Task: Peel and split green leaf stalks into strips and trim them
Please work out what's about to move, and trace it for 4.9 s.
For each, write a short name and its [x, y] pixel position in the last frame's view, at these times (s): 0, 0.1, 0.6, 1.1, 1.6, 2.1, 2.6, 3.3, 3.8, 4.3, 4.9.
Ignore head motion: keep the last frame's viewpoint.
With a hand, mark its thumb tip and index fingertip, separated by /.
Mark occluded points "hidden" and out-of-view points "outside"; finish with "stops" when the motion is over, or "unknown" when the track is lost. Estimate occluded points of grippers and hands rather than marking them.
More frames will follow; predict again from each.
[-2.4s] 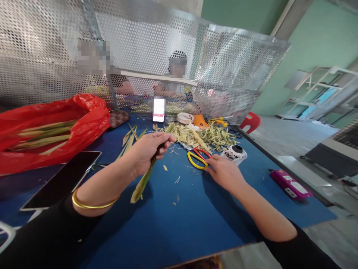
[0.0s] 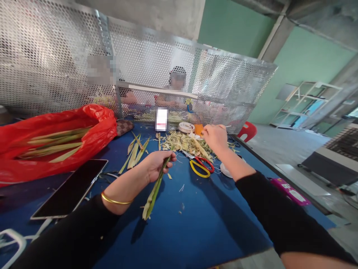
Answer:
bunch of green leaf strips: [156, 188] [156, 189] [159, 191] [158, 189] [159, 192] [160, 193] [160, 194] [162, 204] [162, 205] [163, 205] [165, 200]
red and yellow scissors: [199, 164] [199, 164] [195, 164] [185, 183] stops
spool of white string: [227, 170] [227, 170] [227, 170] [227, 170] [227, 170] [227, 170] [227, 170] [227, 170] [227, 170] [227, 164] [220, 165]
length of white string: hidden hidden hidden hidden hidden hidden hidden [204, 176] [200, 177] [199, 180] [198, 167]
left hand: [173, 153]/[174, 156] [174, 154]/[174, 157] [177, 155]/[177, 159] [175, 155]/[176, 159] [176, 156]/[177, 160] [177, 157]/[178, 161] [177, 158]/[179, 161] [189, 174]/[190, 180] [187, 172]/[189, 176] [189, 172]/[190, 176] [182, 167]/[184, 171]
right hand: [206, 133]/[204, 132] [207, 141]/[204, 137] [204, 172]/[204, 170] [210, 166]/[208, 167] [207, 166]/[206, 168] [209, 166]/[208, 170] [211, 163]/[209, 166] [187, 195]/[183, 198] [213, 168]/[210, 172] [205, 183]/[200, 186] [211, 163]/[222, 155]

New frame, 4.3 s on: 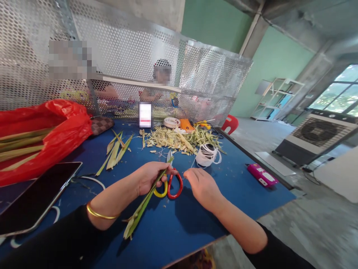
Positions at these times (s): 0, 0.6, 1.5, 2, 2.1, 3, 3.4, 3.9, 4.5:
bunch of green leaf strips: [145, 203] [148, 198] [137, 182] [136, 181] [136, 182] [135, 184] [113, 177] [137, 197] [136, 199]
red and yellow scissors: [169, 180] [169, 180] [164, 175] [197, 199] [205, 199] [202, 176] [194, 183] [203, 181] [203, 181]
length of white string: [182, 174] [181, 161] [161, 155] [158, 155] [158, 155] [166, 157] [158, 154] [158, 183] [163, 167]
left hand: [172, 167]/[173, 171] [166, 163]/[167, 166] [153, 150]/[154, 151] [150, 147]/[151, 149] [150, 148]/[151, 149] [153, 147]/[154, 150] [152, 147]/[151, 155] [162, 164]/[160, 173] [160, 163]/[161, 170]
right hand: [188, 176]/[184, 179] [194, 157]/[203, 148] [163, 187]/[168, 170] [204, 211]/[194, 184] [204, 214]/[200, 196] [193, 165]/[193, 172] [198, 184]/[195, 177] [159, 178]/[156, 175] [167, 166]/[169, 168]

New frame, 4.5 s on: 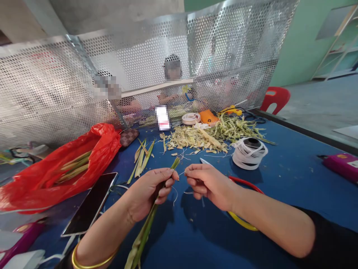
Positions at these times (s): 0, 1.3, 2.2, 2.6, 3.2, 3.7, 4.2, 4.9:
bunch of green leaf strips: [151, 217] [182, 174] [179, 165] [194, 187] [182, 167] [193, 180] [181, 163] [184, 169]
length of white string: [180, 176] [185, 172] [189, 160] [192, 176] [182, 175] [190, 177] [180, 180] [181, 176]
left hand: [176, 172]/[177, 179] [186, 168]/[191, 182] [182, 166]/[182, 172] [192, 187]/[196, 192] [179, 170]/[182, 172] [187, 181]/[190, 184] [179, 168]/[181, 171] [179, 170]/[183, 172]
right hand: [184, 173]/[187, 176] [184, 167]/[188, 171] [196, 158]/[197, 167] [193, 162]/[194, 170] [187, 182]/[186, 188] [187, 167]/[192, 175] [185, 188]/[182, 196] [187, 197]/[187, 209]

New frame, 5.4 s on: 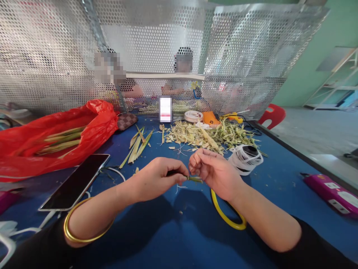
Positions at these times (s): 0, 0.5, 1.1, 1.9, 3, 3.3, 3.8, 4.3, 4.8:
bunch of green leaf strips: [190, 179] [183, 155] [129, 183] [138, 209] [146, 210] [147, 208] [131, 186] [129, 188] [119, 237]
length of white string: [189, 173] [181, 162] [181, 169] [191, 170] [181, 186] [178, 161] [181, 176] [186, 177] [181, 189]
left hand: [185, 178]/[188, 181] [178, 158]/[180, 160] [177, 162]/[180, 164] [185, 173]/[188, 178] [187, 173]/[187, 175] [176, 159]/[178, 162] [178, 173]/[180, 179] [180, 189]/[181, 190] [173, 214]/[188, 204]
right hand: [197, 155]/[201, 164] [190, 161]/[191, 167] [183, 182]/[180, 192] [195, 156]/[196, 160] [194, 158]/[198, 163] [189, 164]/[188, 169] [183, 176]/[184, 187] [188, 172]/[186, 179] [190, 189]/[188, 197]

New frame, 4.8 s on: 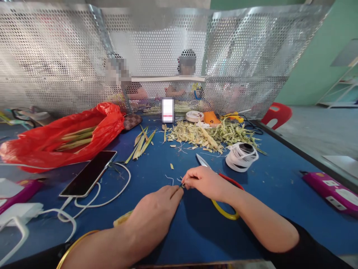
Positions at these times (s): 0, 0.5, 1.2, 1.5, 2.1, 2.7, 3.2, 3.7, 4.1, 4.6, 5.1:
bunch of green leaf strips: [124, 218] [152, 211] [155, 205] [155, 205] [155, 205] [155, 205] [155, 205] [157, 200] stops
length of white string: [179, 182] [180, 182] [187, 178] [187, 174] [187, 173] [186, 169] [178, 179] [180, 181] [181, 180] [181, 179] [183, 174]
left hand: [171, 202]/[185, 195] [179, 185]/[167, 195] [190, 168]/[186, 175] [190, 177]/[188, 181] [189, 183]/[190, 187] [190, 173]/[188, 180] [185, 173]/[185, 172] [180, 172]/[184, 175] [181, 170]/[180, 176] [183, 170]/[179, 175] [182, 167]/[180, 172]
right hand: [187, 182]/[185, 189] [190, 184]/[185, 190] [191, 181]/[190, 186] [190, 173]/[191, 180] [186, 164]/[187, 172] [187, 167]/[189, 172] [183, 177]/[184, 181] [186, 173]/[181, 169] [185, 172]/[182, 169] [185, 171]/[179, 171] [185, 169]/[184, 172]

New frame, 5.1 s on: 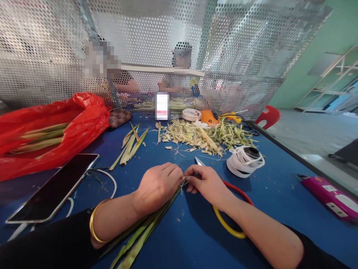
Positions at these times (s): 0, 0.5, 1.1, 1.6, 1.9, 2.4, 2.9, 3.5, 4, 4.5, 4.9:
bunch of green leaf strips: [149, 221] [147, 217] [152, 209] [150, 212] [149, 213] [149, 215] [149, 219] stops
length of white string: [183, 185] [181, 178] [181, 174] [180, 178] [180, 180] [181, 181] [187, 181] [182, 180] [183, 182] [182, 183] [181, 185]
left hand: [182, 176]/[179, 181] [177, 174]/[176, 177] [174, 166]/[171, 169] [180, 165]/[175, 168] [178, 167]/[174, 172] [177, 169]/[174, 173] [185, 178]/[183, 181] [187, 183]/[184, 186] [187, 181]/[185, 182] [187, 177]/[182, 177] [186, 176]/[182, 175]
right hand: [185, 177]/[184, 181] [187, 178]/[190, 184] [187, 175]/[189, 181] [187, 180]/[190, 186] [190, 182]/[193, 188] [191, 186]/[195, 190] [185, 174]/[189, 182] [187, 174]/[184, 168] [183, 183]/[187, 186] [187, 176]/[189, 181] [184, 185]/[187, 188]

